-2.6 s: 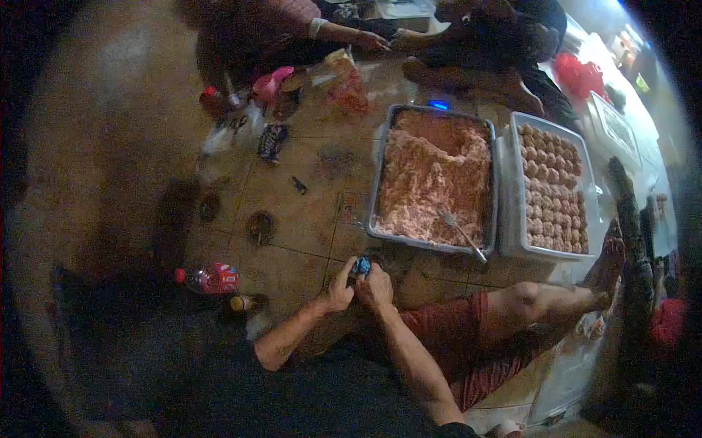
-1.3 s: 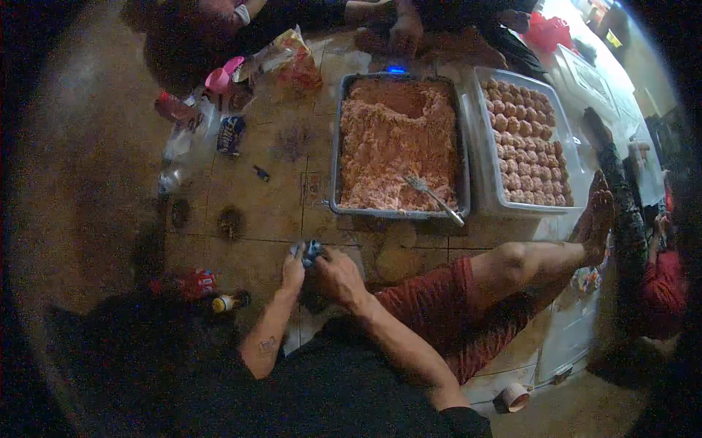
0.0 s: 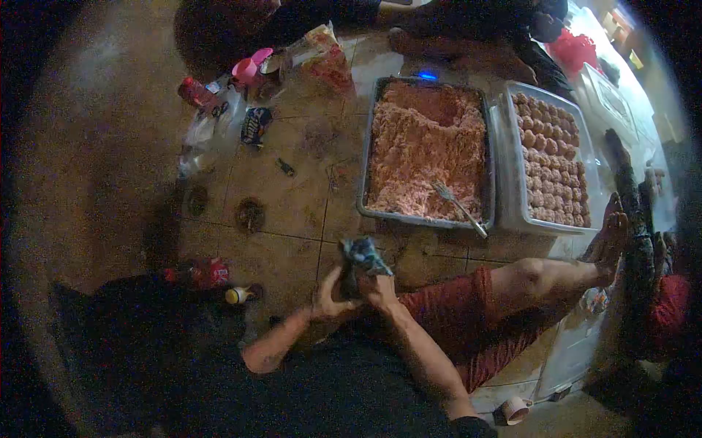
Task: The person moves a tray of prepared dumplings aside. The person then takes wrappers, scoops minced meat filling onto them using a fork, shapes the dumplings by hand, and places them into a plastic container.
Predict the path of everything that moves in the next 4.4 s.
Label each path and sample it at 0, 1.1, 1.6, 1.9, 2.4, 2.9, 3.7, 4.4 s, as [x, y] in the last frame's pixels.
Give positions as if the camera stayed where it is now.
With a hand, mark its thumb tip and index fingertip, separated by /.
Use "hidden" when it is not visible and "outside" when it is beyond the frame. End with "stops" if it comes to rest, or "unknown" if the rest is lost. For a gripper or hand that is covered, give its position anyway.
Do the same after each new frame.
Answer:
clear plastic tray of dumplings: [551, 160] [551, 160] [551, 160] [551, 160] [551, 160] [551, 160] [552, 163] [531, 162]
dark blue plastic bag: [362, 263] [346, 291] [349, 244] [356, 254] stops
left hand: [352, 300]/[338, 265] [341, 292]/[339, 275] [349, 239]/[356, 210] [281, 188]/[300, 175] [327, 168]/[341, 173] [370, 171]/[375, 167] [524, 154]/[505, 148] [467, 147]/[461, 134]
right hand: [354, 270]/[354, 256] [420, 235]/[405, 233] [366, 240]/[375, 219] [321, 262]/[327, 225] [463, 231]/[455, 226] [599, 295]/[594, 290] [595, 181]/[597, 186] [581, 182]/[585, 195]

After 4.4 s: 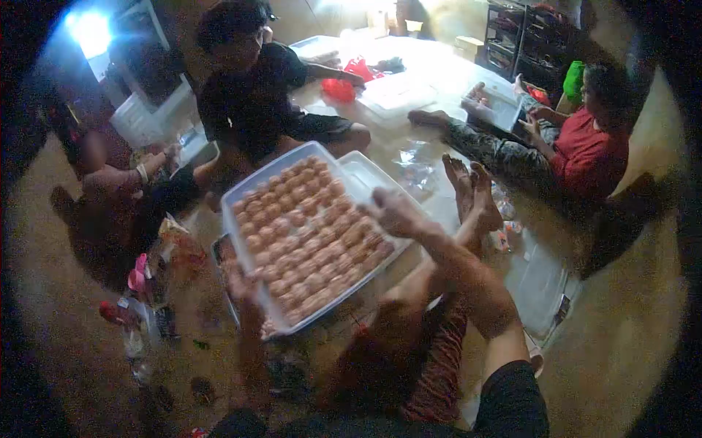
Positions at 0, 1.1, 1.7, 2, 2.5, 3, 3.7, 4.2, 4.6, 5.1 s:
clear plastic tray of dumplings: [309, 235] [290, 275] [357, 214] [355, 212] [340, 221] stops
left hand: [258, 268]/[252, 262] [240, 300]/[240, 286] [330, 235]/[320, 245] [332, 242]/[316, 243] [311, 332]/[358, 328] [299, 347]/[337, 347] [304, 342]/[337, 341] [308, 369]/[304, 366] [306, 366]/[297, 363] [303, 356]/[297, 351]
right hand: [360, 206]/[378, 207] [344, 240]/[361, 246] [396, 192]/[408, 197] [400, 184]/[409, 188] [504, 324]/[478, 298] outside/[348, 417] [317, 401]/[311, 383] [290, 299]/[288, 291] [314, 295]/[320, 288] [308, 294]/[310, 289]

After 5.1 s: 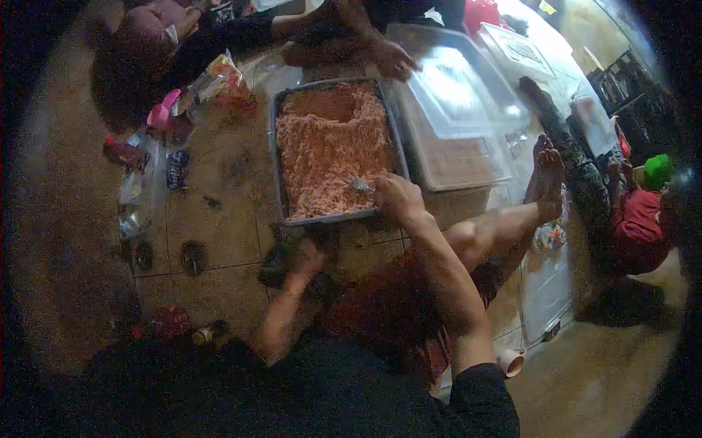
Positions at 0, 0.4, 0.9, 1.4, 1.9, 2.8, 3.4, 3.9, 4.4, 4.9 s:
metal fork: [367, 187] [369, 182] [385, 165] [383, 159] [390, 171] [371, 190] [377, 175] [361, 211] [361, 231] [354, 217]
dumpling wrapper with meat filling: hidden hidden hidden hidden [327, 247] [325, 259] [326, 211] [332, 200] [328, 215] [267, 244]
left hand: [324, 250]/[318, 242] [346, 263]/[345, 251] [349, 250]/[335, 244] [350, 239]/[348, 236] [316, 232]/[337, 238] [323, 242]/[332, 247] [311, 194]/[335, 192] [286, 177]/[344, 169] [289, 192]/[332, 188] [235, 226]/[264, 220]
right hand: [376, 188]/[379, 184] [380, 189]/[379, 186] [397, 178]/[401, 174] [398, 175]/[402, 171] [399, 171]/[400, 162] [382, 185]/[384, 180] [395, 184]/[394, 178] [383, 226]/[370, 210] [384, 247]/[372, 232] [353, 191]/[347, 183]

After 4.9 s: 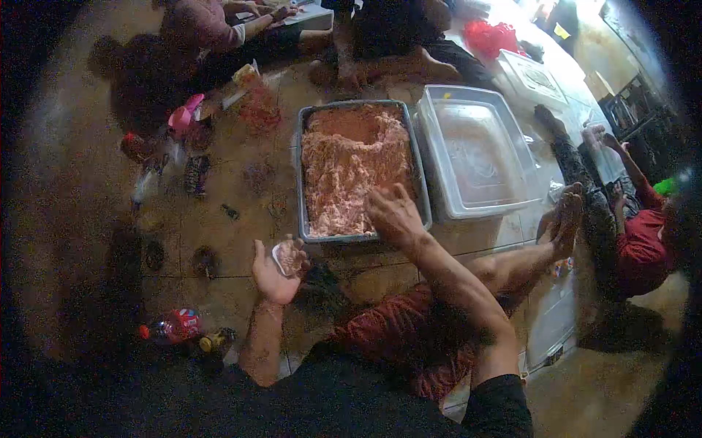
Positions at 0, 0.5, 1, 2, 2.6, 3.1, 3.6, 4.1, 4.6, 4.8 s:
metal fork: [378, 239] [372, 225] [379, 237] [365, 209] [387, 232] [374, 242] [377, 245] [379, 248] [386, 249] [377, 254]
dumpling wrapper with meat filling: [288, 258] [340, 236] [342, 222] [347, 245] [345, 223] [343, 229] [346, 231] [342, 224] stops
left hand: [256, 239]/[287, 235] [301, 208]/[348, 210] [316, 202]/[363, 202] [341, 224]/[356, 214] [351, 225]/[359, 208] [356, 237]/[358, 217] [367, 239]/[364, 217] [359, 230]/[358, 204] [361, 229]/[355, 217] [366, 240]/[361, 210]
right hand: [376, 213]/[370, 205] [399, 232]/[390, 220] [397, 260]/[389, 239] [368, 237]/[371, 224] [390, 257]/[392, 238] [386, 258]/[380, 248] [377, 268]/[372, 254] [377, 266]/[370, 262] [388, 271]/[383, 259] [381, 277]/[374, 265]

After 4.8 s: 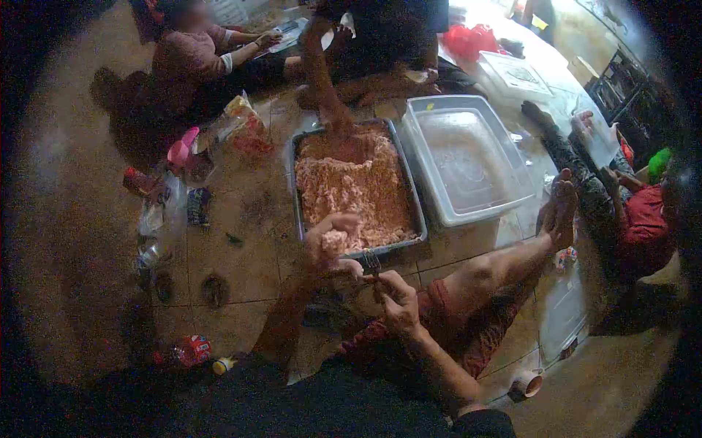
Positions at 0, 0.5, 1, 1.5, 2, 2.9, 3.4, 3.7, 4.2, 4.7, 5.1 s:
metal fork: [374, 268] [386, 261] [369, 261] [376, 268] [378, 256] [370, 256] [379, 255] [371, 260] [401, 253] [387, 253] [405, 263]
dumpling wrapper with meat filling: [335, 242] [339, 245] [345, 249] [312, 242] [306, 247] [352, 253] [356, 247] [357, 251] [370, 240] [368, 250] [348, 253]
left hand: [359, 256]/[352, 227] [360, 250]/[349, 234] [368, 252]/[358, 242] [341, 253]/[334, 241] [328, 247]/[324, 245] [371, 256]/[363, 242] [378, 258]/[368, 241] [375, 257]/[367, 241] [388, 255]/[378, 237] [389, 258]/[382, 248] [372, 272]/[366, 254]
right hand: [380, 290]/[372, 279] [396, 275]/[397, 260] [386, 275]/[385, 268] [379, 277]/[378, 276] [394, 271]/[392, 265] [393, 266]/[393, 261] [392, 269]/[396, 263] [393, 273]/[394, 265] [415, 268]/[417, 262] [403, 268]/[403, 261] [408, 275]/[407, 274]

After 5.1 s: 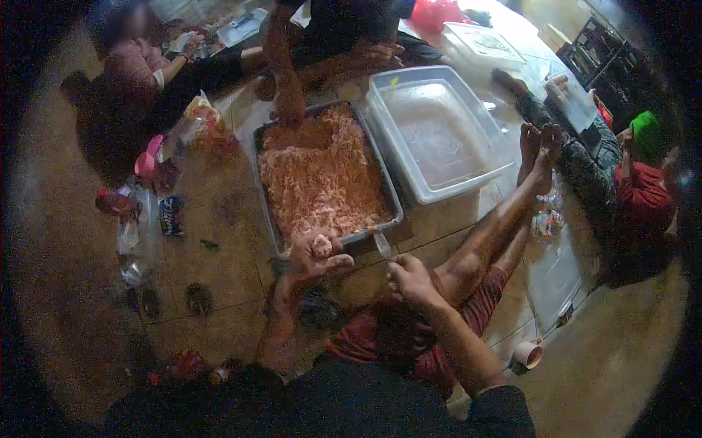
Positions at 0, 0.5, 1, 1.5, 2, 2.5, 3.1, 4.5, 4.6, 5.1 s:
metal fork: [384, 247] [378, 246] [368, 257] [358, 245] [407, 228] [368, 228] [381, 228] [346, 255] [369, 245] [351, 231]
dumpling wrapper with meat filling: [320, 245] [346, 245] [345, 247] [315, 250] [314, 248] [306, 241] [309, 239] [330, 245] [317, 243] [313, 242]
left hand: [348, 263]/[340, 244] [360, 256]/[354, 243] [367, 254]/[358, 238] [343, 263]/[331, 245] [338, 253]/[328, 250] [327, 245]/[321, 242] [334, 248]/[326, 237] [350, 252]/[339, 243] [336, 249]/[334, 241] [292, 221]/[324, 215]
right hand: [388, 259]/[388, 259] [399, 262]/[396, 253] [391, 270]/[390, 262] [363, 257]/[361, 257] [418, 245]/[420, 237] [382, 240]/[379, 234] [396, 242]/[395, 237] [373, 266]/[372, 261] [382, 260]/[382, 254] [365, 249]/[366, 240]

